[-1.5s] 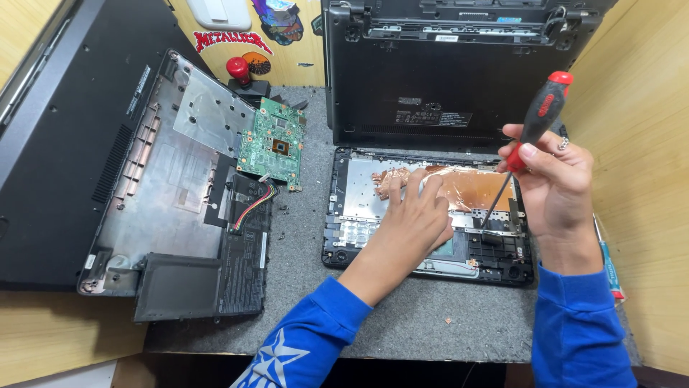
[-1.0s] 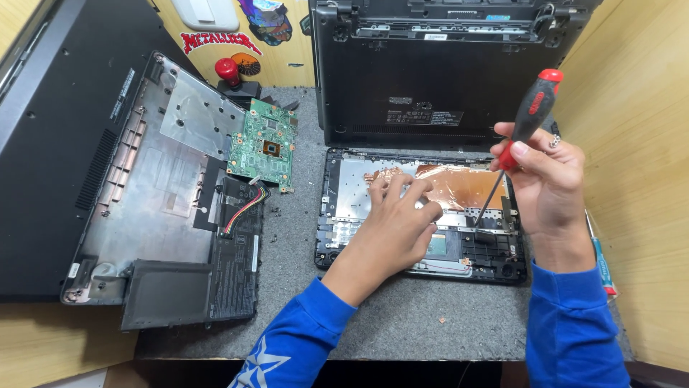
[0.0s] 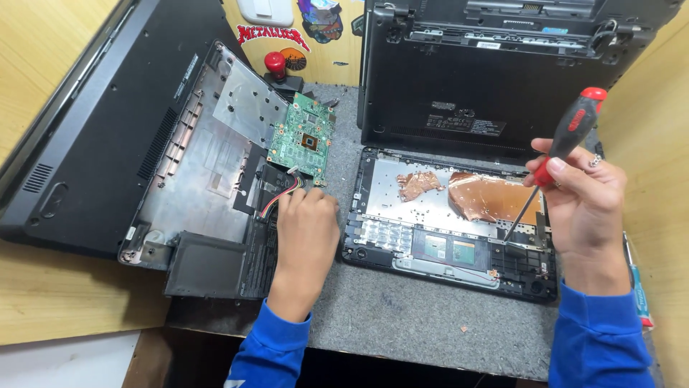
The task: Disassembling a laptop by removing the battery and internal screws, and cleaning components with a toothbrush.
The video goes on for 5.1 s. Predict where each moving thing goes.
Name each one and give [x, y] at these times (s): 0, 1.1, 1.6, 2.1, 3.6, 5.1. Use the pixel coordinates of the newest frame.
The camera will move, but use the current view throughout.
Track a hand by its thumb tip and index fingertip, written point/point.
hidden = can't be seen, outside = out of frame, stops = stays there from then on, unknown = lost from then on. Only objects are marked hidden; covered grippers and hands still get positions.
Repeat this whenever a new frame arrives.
large red and black screwdriver: [558, 152] [504, 172] [494, 181] [483, 176] [510, 163] [506, 149]
left hand: [331, 208]/[332, 208] [445, 216]/[455, 196] [463, 222]/[456, 215] [467, 224]/[459, 209] [443, 224]/[446, 209] [304, 214]/[322, 211]
right hand: [552, 164]/[542, 155] [481, 192]/[484, 168] [468, 204]/[470, 185] [474, 197]/[457, 182] [489, 189]/[481, 162] [488, 173]/[483, 158]

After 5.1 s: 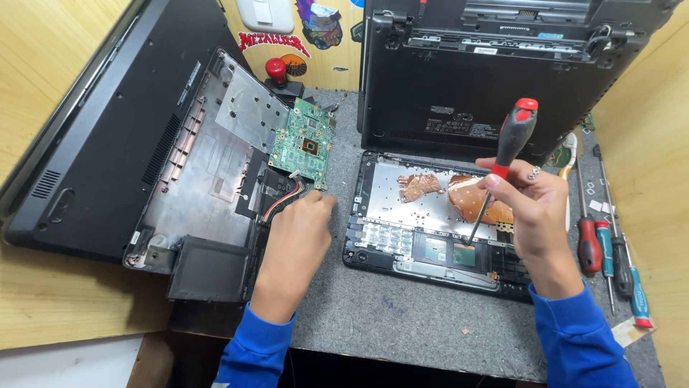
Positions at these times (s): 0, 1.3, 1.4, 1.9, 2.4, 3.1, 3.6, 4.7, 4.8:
large red and black screwdriver: [505, 154] [489, 178] [480, 183] [485, 199] [459, 169] [447, 175] [459, 177] [457, 183] [478, 186]
left hand: [305, 220]/[323, 217] [428, 225]/[436, 217] [428, 228]/[436, 218] [435, 229]/[444, 224] [433, 222]/[438, 210] [429, 221]/[430, 210] [434, 223]/[438, 215] stops
right hand: [488, 178]/[482, 163] [458, 199]/[456, 172] [451, 207]/[451, 180] [438, 204]/[448, 172] [439, 187]/[439, 170] [443, 197]/[432, 172] [439, 206]/[430, 176] [443, 205]/[432, 188] [436, 212]/[429, 191]

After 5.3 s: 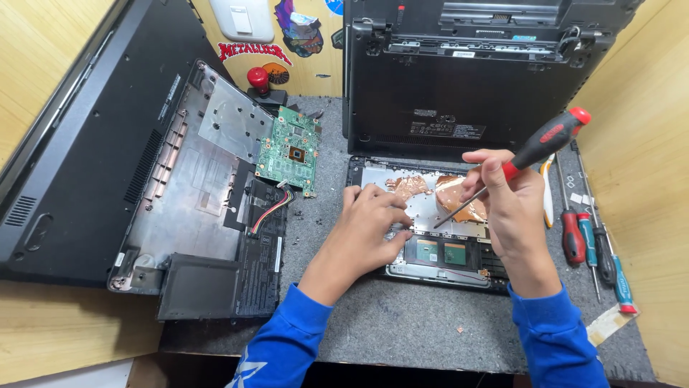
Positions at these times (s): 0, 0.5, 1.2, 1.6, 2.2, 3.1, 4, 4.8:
large red and black screwdriver: [523, 160] [464, 182] [473, 181] [466, 181] [476, 193] [510, 174] [603, 178] [623, 175]
left hand: [405, 237]/[407, 229] [400, 232]/[406, 222] [406, 233]/[406, 229] [413, 234]/[410, 224] [411, 225]/[405, 222] [327, 209]/[318, 220] [319, 213]/[314, 218] [415, 245]/[406, 240]
right hand: [493, 155]/[468, 155] [450, 178]/[454, 192] [457, 178]/[464, 191] [457, 180]/[461, 188] [455, 199]/[459, 207] [496, 180]/[502, 194] [568, 181]/[585, 175] [589, 198]/[605, 169]

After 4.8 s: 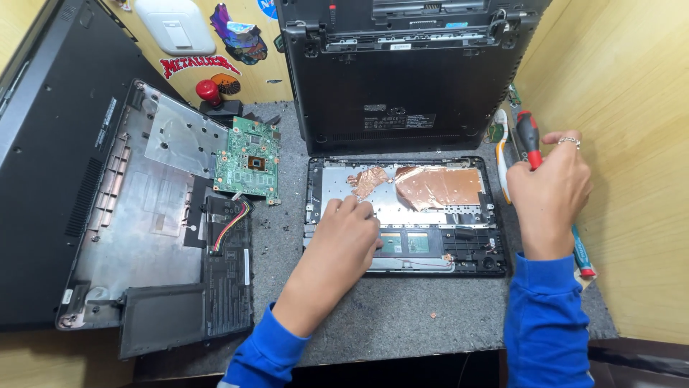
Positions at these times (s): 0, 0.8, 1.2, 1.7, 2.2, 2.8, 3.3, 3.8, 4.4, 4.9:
large red and black screwdriver: [534, 155] [503, 169] stops
orange and white toothbrush: [501, 154] [517, 151] [474, 145] [416, 175] [418, 156] [417, 163] [420, 167] [434, 155] [402, 173] [374, 206]
black touchpad with green circuit back: [406, 242] [403, 219] [378, 151] [371, 157] [369, 164] [367, 162] [385, 169] [352, 163] [353, 175] [349, 169]
left hand: [379, 241]/[370, 237] [385, 210]/[368, 211] [353, 164]/[357, 144] [363, 173]/[372, 155] [361, 178]/[373, 160] [361, 178]/[374, 160] [373, 185]/[387, 168] [351, 172]/[340, 177] [342, 167]/[362, 170] [338, 166]/[357, 168]
right hand: [538, 174]/[549, 145] [517, 158]/[522, 152] [480, 146]/[486, 145] [426, 171]/[456, 193] [433, 155]/[462, 190] [432, 158]/[452, 195] [429, 167]/[448, 194] [450, 158]/[451, 176] [421, 177]/[439, 195] [393, 206]/[414, 215]

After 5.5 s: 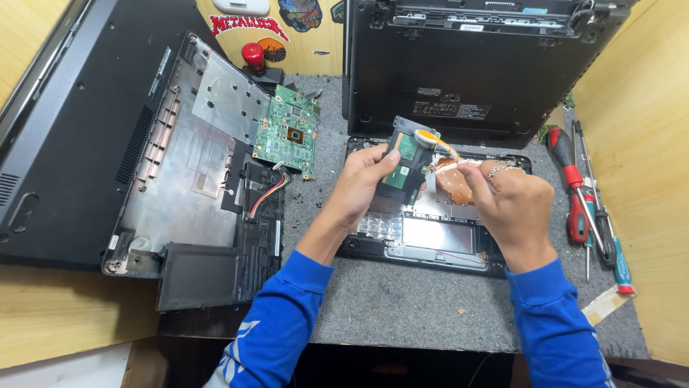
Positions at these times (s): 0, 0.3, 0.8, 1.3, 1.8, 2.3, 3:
orange and white toothbrush: [458, 160] [435, 175] [472, 162] [506, 151] [495, 161] [495, 166] [458, 252]
black touchpad with green circuit back: [407, 161] [383, 136] [432, 164] [417, 135] [314, 116] [317, 132] [316, 142]
left hand: [402, 152]/[415, 161] [390, 147]/[390, 138] [402, 168]/[368, 105] [405, 160]/[403, 119] [315, 135]/[294, 104] [317, 131]/[293, 108] [408, 195]/[422, 165]
right hand: [467, 166]/[487, 197] [442, 179]/[459, 206] [450, 182]/[461, 205] [502, 156]/[521, 191] [495, 169]/[506, 188] [500, 180]/[495, 181] [469, 271]/[464, 247]

